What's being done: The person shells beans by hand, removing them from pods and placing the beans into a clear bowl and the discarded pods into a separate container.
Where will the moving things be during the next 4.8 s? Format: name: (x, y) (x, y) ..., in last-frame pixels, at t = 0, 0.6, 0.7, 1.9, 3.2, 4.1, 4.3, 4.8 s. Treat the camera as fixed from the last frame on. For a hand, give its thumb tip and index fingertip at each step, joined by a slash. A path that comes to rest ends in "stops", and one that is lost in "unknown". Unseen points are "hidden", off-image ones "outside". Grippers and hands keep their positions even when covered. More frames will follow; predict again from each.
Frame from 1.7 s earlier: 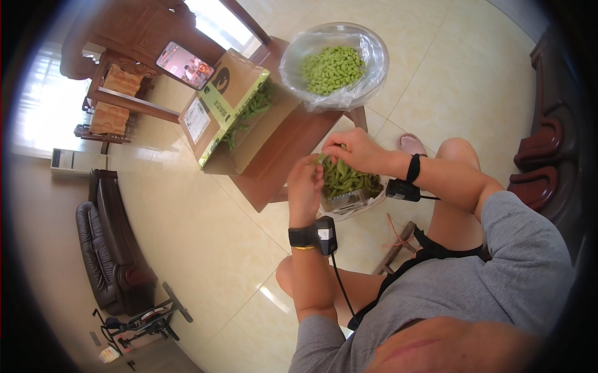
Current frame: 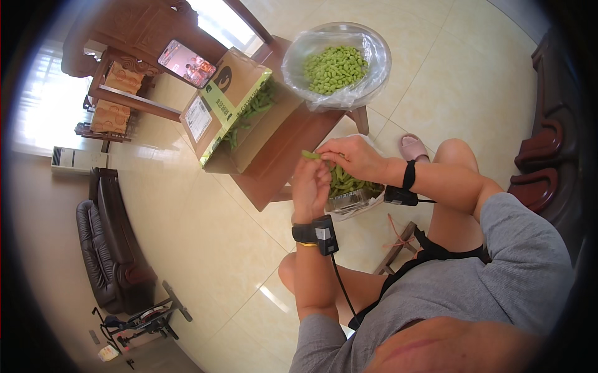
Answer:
green bean pod: (311, 155) (316, 156) (317, 157) (329, 162) hidden hidden hidden hidden
green bean pod: hidden hidden hidden hidden (333, 155) (324, 149) (322, 145) (323, 145)
left hand: (316, 160)/(315, 159) (321, 159)/(317, 158) (319, 159)/(314, 159) (331, 163)/(334, 161) (324, 157)/(328, 163) (316, 154)/(324, 159) (321, 155)/(324, 159) (314, 153)/(323, 164)
right hand: (326, 156)/(322, 152) (326, 151)/(333, 152) (326, 153)/(334, 152) (331, 159)/(340, 159) (328, 146)/(328, 154) (330, 141)/(329, 145) (330, 138)/(331, 146) (330, 148)/(331, 151)

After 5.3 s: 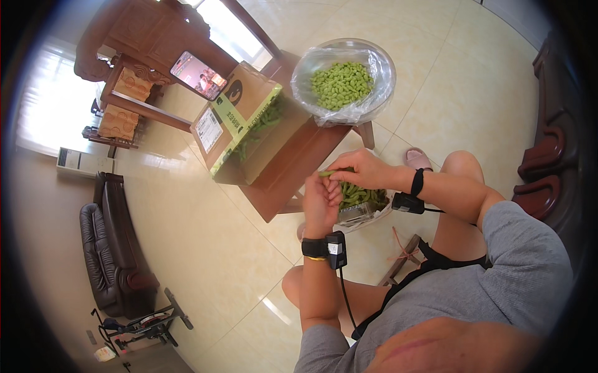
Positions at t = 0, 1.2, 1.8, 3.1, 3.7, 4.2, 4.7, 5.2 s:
green bean pod: (326, 173) (328, 174) (322, 174) (323, 172) (322, 173) (326, 175) (335, 172) (341, 175)
left hand: (316, 171)/(327, 180) (322, 181)/(328, 182) (316, 176)/(320, 176) (319, 173)/(323, 175) (322, 174)/(324, 176) (332, 176)/(328, 174) (337, 174)/(341, 175) (339, 174)/(348, 178)
right hand: (336, 176)/(330, 171) (340, 167)/(332, 166) (334, 174)/(326, 170) (332, 171)/(324, 170) (335, 176)/(322, 170) (335, 168)/(328, 170) (343, 166)/(336, 168) (349, 172)/(340, 170)

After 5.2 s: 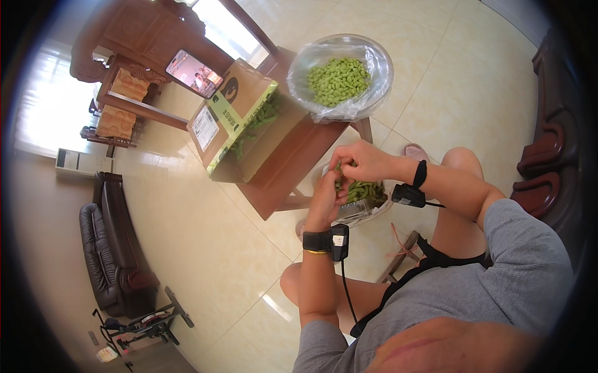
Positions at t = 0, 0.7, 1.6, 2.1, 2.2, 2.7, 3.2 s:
green bean pod: hidden hidden (356, 160) (344, 166) (345, 166) (335, 164) (327, 170)
left hand: (337, 171)/(345, 175) (338, 176)/(345, 178) (290, 169)/(313, 162) (329, 168)/(331, 169) (332, 170)/(332, 168) (322, 170)/(323, 167) (321, 170)/(322, 170)
right hand: (347, 169)/(337, 167) (346, 166)/(340, 166) (341, 151)/(336, 158) (339, 163)/(324, 159) (338, 162)/(324, 158) (335, 158)/(323, 158) (328, 168)/(324, 171)

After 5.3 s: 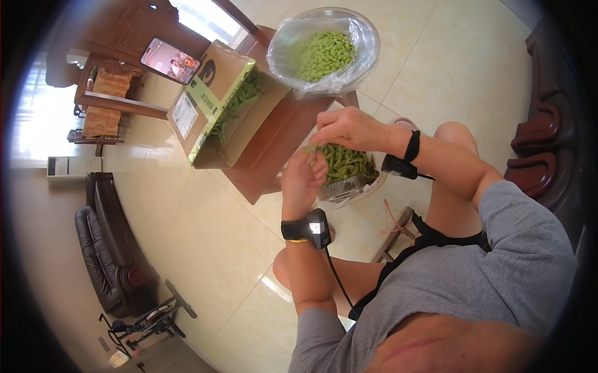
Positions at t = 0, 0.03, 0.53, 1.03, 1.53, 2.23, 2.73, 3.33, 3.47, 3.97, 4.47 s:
green bean pod: (312, 148) (312, 148) (312, 149) (308, 149) (308, 150) (312, 147) (305, 148) (311, 146) (311, 143) (317, 139) (322, 157)
left hand: (306, 153)/(313, 155) (306, 153)/(313, 155) (304, 153)/(311, 159) (302, 150)/(305, 158) (304, 153)/(306, 155) (310, 149)/(313, 158) (305, 152)/(308, 156) (310, 147)/(314, 151) (315, 143)/(319, 146) (315, 144)/(319, 146) (318, 146)/(324, 149)
right hand: (325, 143)/(316, 139) (325, 143)/(316, 139) (327, 143)/(317, 142) (321, 151)/(312, 146) (321, 152)/(311, 147) (317, 140)/(323, 149) (315, 143)/(315, 142) (312, 137)/(319, 142) (311, 129)/(321, 139) (315, 133)/(329, 134) (316, 140)/(330, 140)

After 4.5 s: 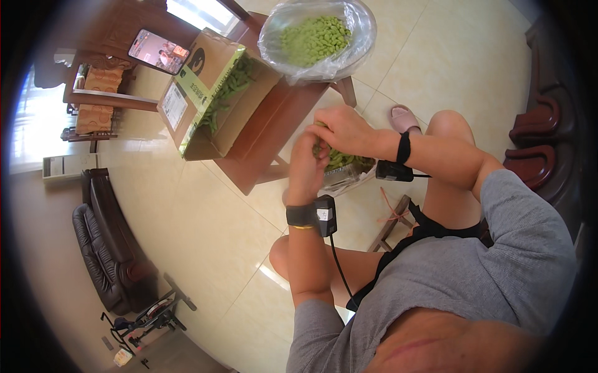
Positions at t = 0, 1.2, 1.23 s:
left hand: (312, 134)/(319, 137) (300, 139)/(305, 134) (297, 138)/(303, 133)

